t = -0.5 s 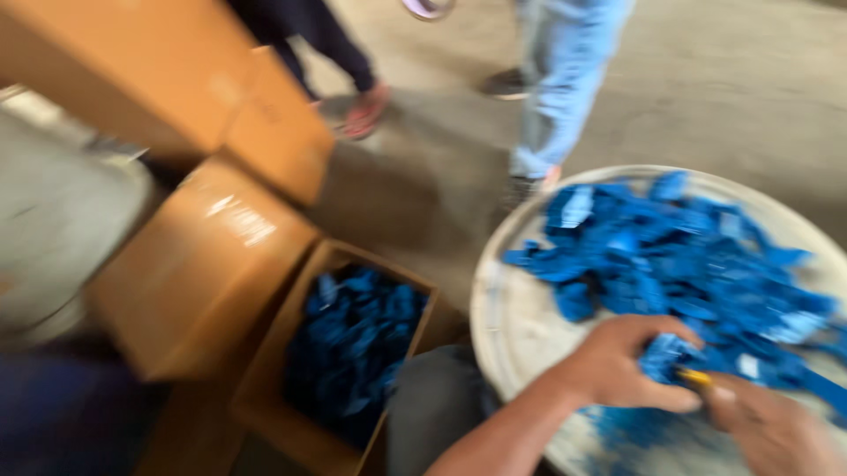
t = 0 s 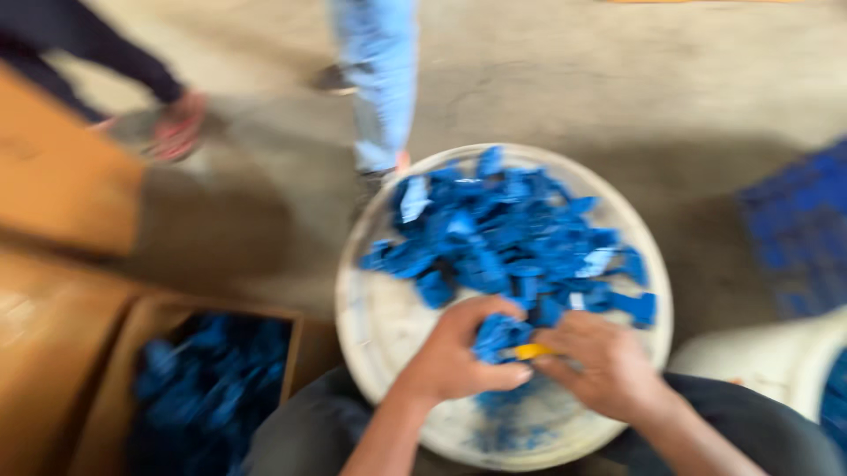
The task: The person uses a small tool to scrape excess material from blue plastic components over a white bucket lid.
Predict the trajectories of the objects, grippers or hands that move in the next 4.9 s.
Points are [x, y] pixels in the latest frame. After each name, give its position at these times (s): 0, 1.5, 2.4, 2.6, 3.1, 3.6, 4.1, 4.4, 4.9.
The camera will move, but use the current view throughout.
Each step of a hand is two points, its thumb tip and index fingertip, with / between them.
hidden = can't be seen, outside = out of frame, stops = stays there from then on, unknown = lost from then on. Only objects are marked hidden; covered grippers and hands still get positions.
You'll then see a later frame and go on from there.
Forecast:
blue plastic component: [499, 338] [486, 341] [494, 347] [491, 340] [514, 359] [491, 426] [472, 418] [482, 417] [491, 415]
yellow utility knife: [532, 352] [517, 350] [515, 360] [539, 341] [555, 371] [551, 414] [541, 431] [546, 435] [536, 430]
left hand: [520, 377]/[516, 322] [517, 372]/[507, 324] [521, 384]/[514, 326] [525, 386]/[509, 316] [500, 388]/[504, 334] [473, 401]/[473, 371] [483, 397]/[480, 375] [495, 400]/[494, 383] [500, 403]/[505, 395]
right hand: [543, 364]/[541, 339] [524, 360]/[521, 339] [527, 364]/[523, 356] [549, 343]/[535, 341] [529, 392]/[529, 338] [531, 433]/[519, 404] [548, 441]/[529, 417] [517, 462]/[531, 428] [504, 445]/[535, 430]

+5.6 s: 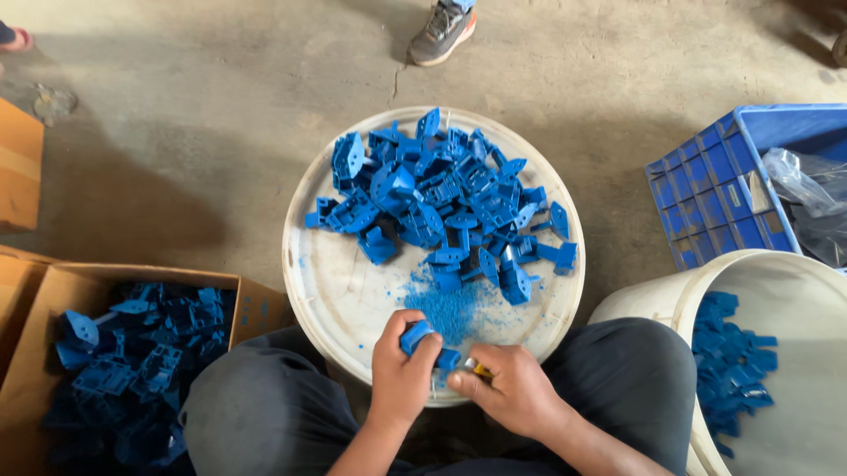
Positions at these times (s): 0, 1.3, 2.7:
yellow utility knife: [479, 369] [462, 391] [502, 347]
left hand: [437, 338]/[433, 328] [419, 324]/[402, 308] [394, 319]/[418, 323]
right hand: [450, 384]/[478, 377] [439, 405]/[465, 394] [443, 367]/[476, 352]

